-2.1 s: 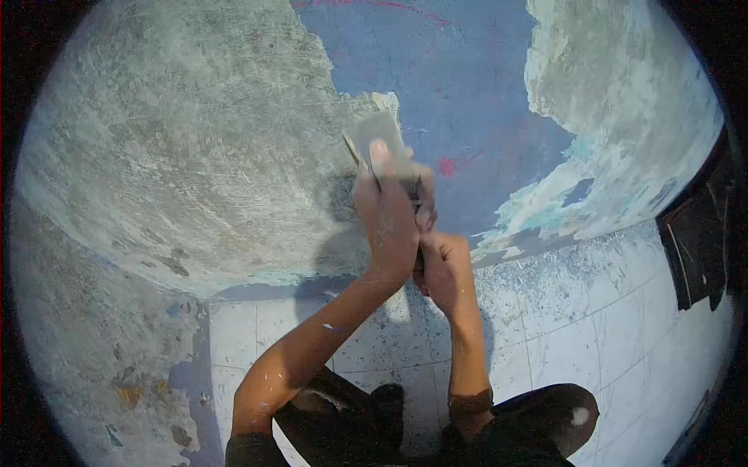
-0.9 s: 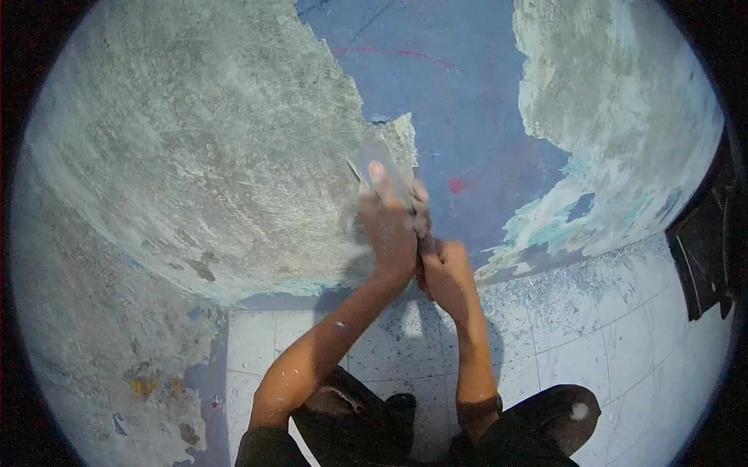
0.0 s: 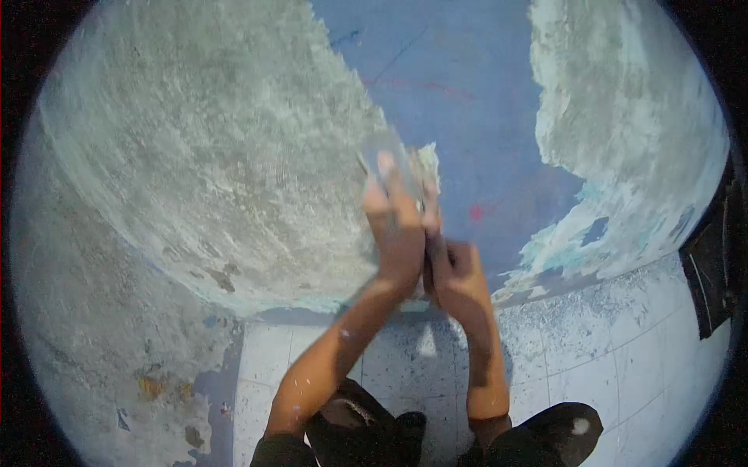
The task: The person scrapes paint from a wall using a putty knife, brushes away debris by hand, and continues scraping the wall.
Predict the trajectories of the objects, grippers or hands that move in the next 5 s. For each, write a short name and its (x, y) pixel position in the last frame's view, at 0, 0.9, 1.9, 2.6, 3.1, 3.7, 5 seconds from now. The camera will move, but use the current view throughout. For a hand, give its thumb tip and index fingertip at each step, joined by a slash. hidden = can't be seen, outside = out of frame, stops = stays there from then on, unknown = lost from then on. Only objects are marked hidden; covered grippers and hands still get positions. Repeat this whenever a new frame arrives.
metal putty knife with black handle: (408, 187) (411, 210) (411, 223) (410, 219) (403, 217) (407, 214) (403, 205)
left hand: (389, 162)/(423, 196) (391, 180)/(423, 216) (394, 198)/(418, 213) (382, 184)/(409, 191) (374, 187)/(405, 200) (382, 183)/(410, 195) (378, 168)/(410, 174)
right hand: (431, 232)/(428, 270) (427, 257)/(424, 291) (430, 256)/(425, 297) (430, 250)/(424, 293) (419, 251)/(416, 296) (426, 246)/(423, 292) (423, 231)/(421, 280)

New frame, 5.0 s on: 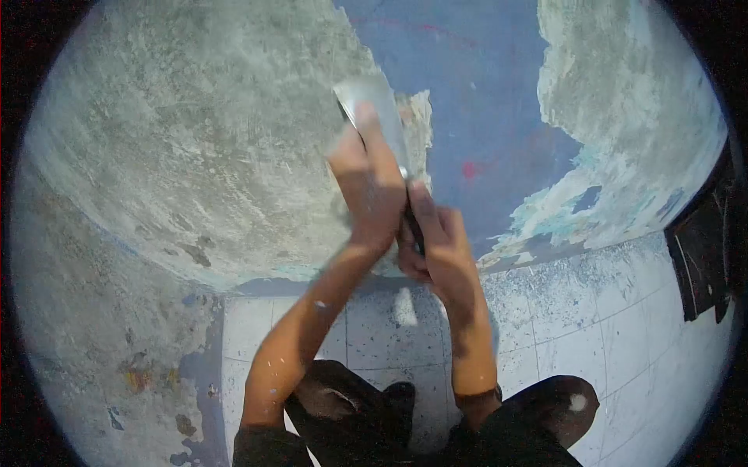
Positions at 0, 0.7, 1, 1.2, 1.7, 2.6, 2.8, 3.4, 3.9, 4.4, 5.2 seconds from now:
metal putty knife with black handle: (395, 154) (403, 165) (408, 164) (421, 180) (418, 182) (418, 153) (414, 169) (399, 158) (405, 163) (375, 89) (335, 35)
left hand: (367, 111)/(402, 122) (375, 121)/(408, 156) (379, 123)/(410, 151) (397, 132)/(426, 149) (397, 131)/(427, 152) (390, 121)/(428, 134) (383, 127)/(420, 141) (370, 114)/(408, 129) (369, 117)/(412, 135) (325, 50)/(383, 57) (286, 4)/(351, 12)
right hand: (418, 185)/(415, 241) (431, 196)/(431, 252) (435, 195)/(427, 247) (443, 208)/(435, 262) (436, 206)/(428, 257) (440, 185)/(436, 240) (437, 194)/(431, 249) (430, 187)/(428, 247) (435, 185)/(433, 251) (408, 118)/(415, 196) (370, 74)/(370, 160)

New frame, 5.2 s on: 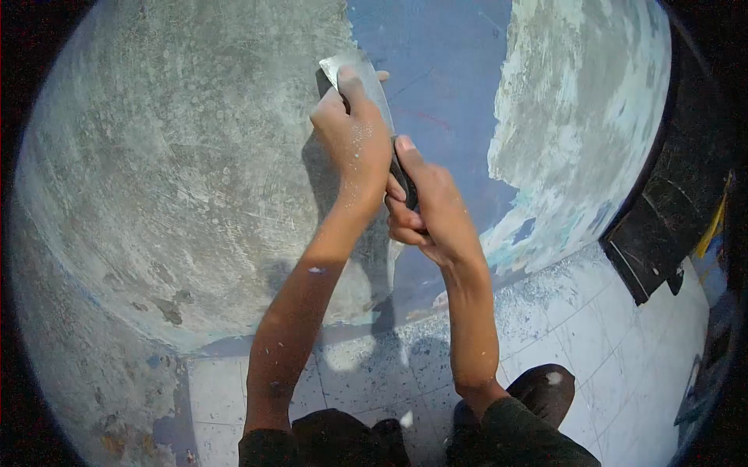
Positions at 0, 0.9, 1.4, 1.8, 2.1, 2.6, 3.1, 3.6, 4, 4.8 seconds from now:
metal putty knife with black handle: (383, 123) (366, 72) (364, 69) (364, 19) (357, 65) (357, 37) (459, 158) (574, 400) (420, 363) (389, 312)
left hand: (348, 86)/(379, 99) (327, 24)/(363, 40) (333, 15)/(362, 32) outside (330, 9)/(356, 30) outside (396, 39)/(359, 5) (369, 406)/(372, 404) (386, 370)/(387, 361) (383, 303)/(390, 312)
right hand: (413, 158)/(406, 215) (399, 86)/(385, 151) (395, 85)/(383, 144) (394, 16)/(380, 69) (386, 74)/(368, 135) (379, 42)/(359, 91) (492, 181)/(494, 230) (530, 430)/(533, 438) (425, 380)/(432, 381) (390, 333)/(389, 350)

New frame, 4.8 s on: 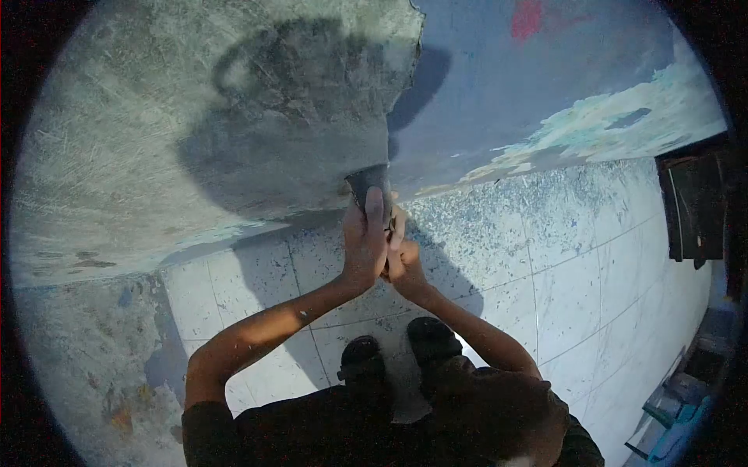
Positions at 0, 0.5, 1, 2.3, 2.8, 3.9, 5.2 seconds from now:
metal putty knife with black handle: (385, 202) (385, 198) (390, 199) (401, 203) (388, 206) (387, 206) (391, 198)
left hand: (371, 192)/(386, 202) (377, 194)/(393, 222) (375, 183)/(400, 206) (390, 190)/(411, 221) (379, 189)/(404, 223) (378, 185)/(396, 219) (382, 178)/(398, 194)
right hand: (384, 238)/(382, 263) (383, 236)/(376, 241) (389, 227)/(381, 228) (390, 226)/(385, 205) (385, 238)/(379, 238) (387, 234)/(378, 241) (364, 247)/(375, 251)

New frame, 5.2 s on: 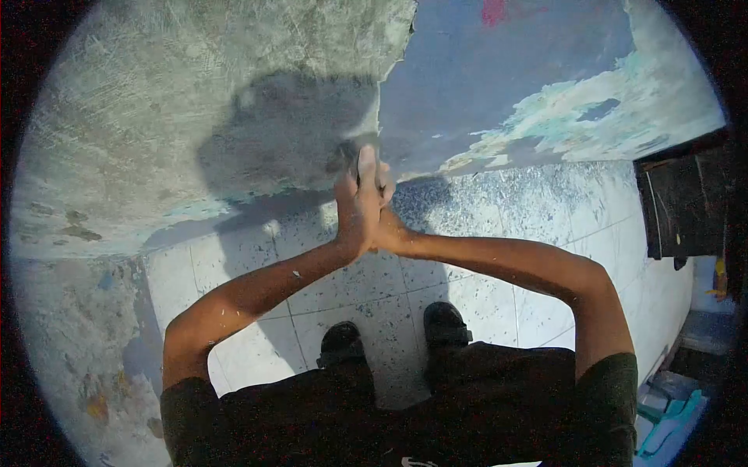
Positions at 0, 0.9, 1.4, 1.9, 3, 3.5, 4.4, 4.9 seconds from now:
metal putty knife with black handle: (376, 173) (379, 163) (379, 159) (380, 170) (365, 152) (373, 164) (358, 170) (360, 164)
left hand: (371, 148)/(384, 169) (374, 147)/(388, 167) (374, 145)/(390, 166) (375, 156)/(390, 172) (370, 161)/(380, 183) (372, 157)/(379, 178) (359, 166)/(362, 178) (357, 165)/(363, 183)
right hand: (348, 221)/(359, 227) (355, 214)/(359, 222) (358, 206)/(363, 219) (360, 206)/(363, 197) (355, 204)/(361, 200) (353, 206)/(340, 205) (316, 227)/(337, 185) (324, 228)/(347, 179)

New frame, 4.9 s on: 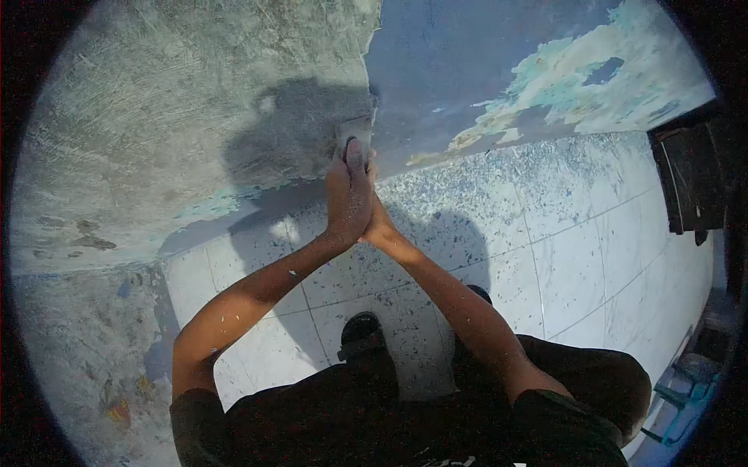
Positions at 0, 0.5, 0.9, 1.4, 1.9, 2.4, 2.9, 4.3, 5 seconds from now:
metal putty knife with black handle: (361, 146) (372, 140) (376, 137) (372, 144) (376, 138) (383, 125) (387, 137) (391, 143) (396, 141)
left hand: (356, 147)/(367, 166) (368, 139)/(379, 153) (371, 140)/(380, 146) (359, 134)/(382, 151) (364, 126)/(386, 150) (369, 115)/(391, 136) (365, 129)/(403, 149) (364, 123)/(403, 142) (366, 121)/(403, 153)
right hand: (331, 214)/(351, 163) (354, 179)/(355, 172) (354, 188)/(361, 177) (353, 181)/(363, 177) (351, 185)/(359, 169) (358, 184)/(365, 167) (376, 194)/(385, 196) (405, 175)/(410, 204) (409, 167)/(422, 198)

